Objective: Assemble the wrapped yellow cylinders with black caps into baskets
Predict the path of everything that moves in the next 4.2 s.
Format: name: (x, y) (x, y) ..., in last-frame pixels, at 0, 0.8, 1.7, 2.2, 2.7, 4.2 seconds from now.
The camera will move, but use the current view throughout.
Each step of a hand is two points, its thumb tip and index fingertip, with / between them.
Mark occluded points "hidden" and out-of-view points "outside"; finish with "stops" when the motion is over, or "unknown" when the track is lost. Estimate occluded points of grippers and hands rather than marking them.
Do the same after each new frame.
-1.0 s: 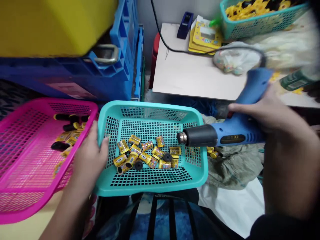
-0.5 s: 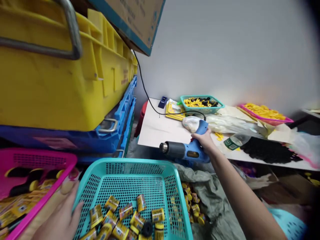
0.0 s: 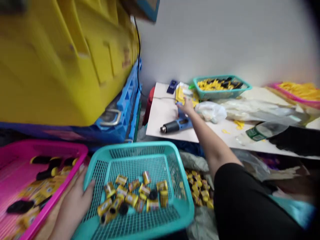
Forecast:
right hand: (177, 102)/(180, 98) (159, 196)/(154, 179) (154, 211)/(154, 201) (147, 217)/(143, 206) (158, 195)/(159, 188) (139, 183)/(141, 173)

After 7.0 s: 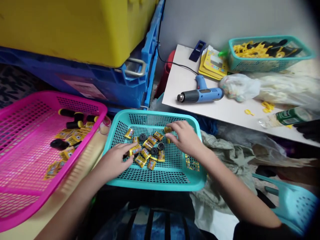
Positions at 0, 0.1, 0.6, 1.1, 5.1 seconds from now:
teal plastic basket: (155, 149) (155, 149) (155, 149) (154, 150) (218, 59)
gray-green woven sack: (230, 163) (230, 163) (230, 163) (230, 163) (214, 163)
left hand: (133, 154)/(138, 145) (137, 153)/(139, 145) (145, 138)/(146, 130) (129, 140)/(125, 125) (181, 140)/(178, 140)
right hand: (164, 138)/(165, 132) (155, 159)/(151, 151) (158, 163)/(153, 154) (186, 141)/(195, 127) (168, 141)/(169, 139)

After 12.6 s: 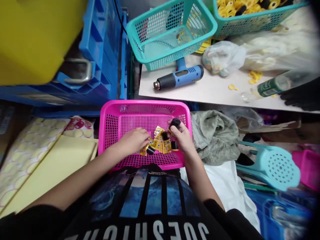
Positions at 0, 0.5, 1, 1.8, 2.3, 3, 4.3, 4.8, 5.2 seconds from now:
black cylinder with yellow cap: (174, 125) (176, 142) (158, 141) (156, 132) (155, 136) (151, 131) (145, 138) (134, 122) hidden
yellow printed sleeve: hidden hidden (145, 132) (141, 135) (142, 137) (140, 134) (143, 137) (135, 122) hidden
left hand: (149, 141)/(150, 140) (146, 139)/(152, 138) (141, 134)/(142, 127) (143, 129)/(143, 129) (144, 131)/(145, 131) (145, 130)/(149, 127) (149, 140)/(149, 132) (134, 125)/(131, 115) (144, 137)/(144, 130)
right hand: (169, 127)/(169, 126) (181, 128)/(169, 137) (148, 132)/(151, 138) (160, 136)/(160, 127) (158, 134)/(158, 132) (153, 135)/(156, 128) (163, 128)/(149, 128) (154, 139)/(155, 139) (151, 141)/(149, 141)

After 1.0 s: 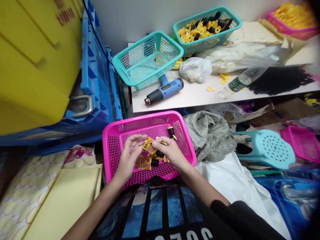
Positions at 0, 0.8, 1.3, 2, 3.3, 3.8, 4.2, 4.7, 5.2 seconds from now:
black cylinder with yellow cap: (162, 149) (158, 142) (158, 146) (153, 142) (149, 149) (135, 138) hidden hidden hidden
yellow printed sleeve: (147, 144) (145, 147) (146, 149) (144, 147) (147, 149) (136, 138) hidden hidden hidden
yellow printed sleeve: hidden hidden hidden hidden hidden hidden (149, 145) (142, 144) (151, 145)
left hand: (145, 147)/(145, 141) (146, 142)/(145, 142) (147, 143)/(148, 143) (147, 143)/(150, 139) (153, 150)/(151, 144) (136, 141)/(131, 132) (148, 149)/(146, 143) (144, 148)/(141, 140) (155, 149)/(153, 130)
right hand: (151, 144)/(154, 148) (162, 144)/(160, 137) (160, 143)/(159, 142) (155, 145)/(157, 138) (163, 137)/(151, 140) (157, 150)/(158, 150) (155, 152)/(153, 152) (153, 144)/(155, 142) (154, 143)/(158, 138)

